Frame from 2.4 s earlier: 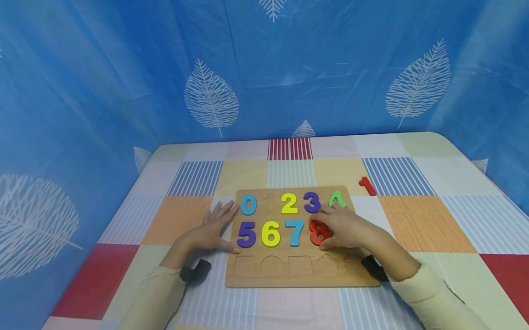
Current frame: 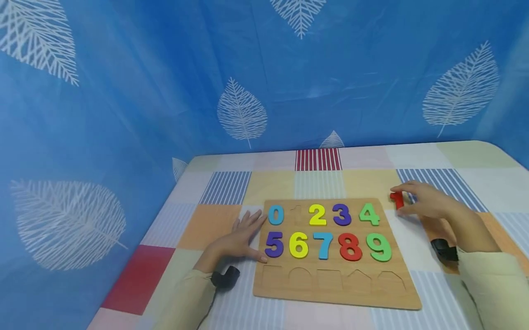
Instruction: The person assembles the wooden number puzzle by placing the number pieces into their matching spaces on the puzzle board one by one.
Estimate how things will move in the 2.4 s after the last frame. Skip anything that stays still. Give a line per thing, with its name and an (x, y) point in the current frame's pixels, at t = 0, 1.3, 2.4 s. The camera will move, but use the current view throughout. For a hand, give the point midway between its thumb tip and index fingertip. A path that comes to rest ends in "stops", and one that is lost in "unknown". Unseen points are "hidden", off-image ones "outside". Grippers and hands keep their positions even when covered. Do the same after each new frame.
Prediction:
red number 1 puzzle piece: (398, 200) (294, 209) hidden
right hand: (392, 202) (295, 214) unknown

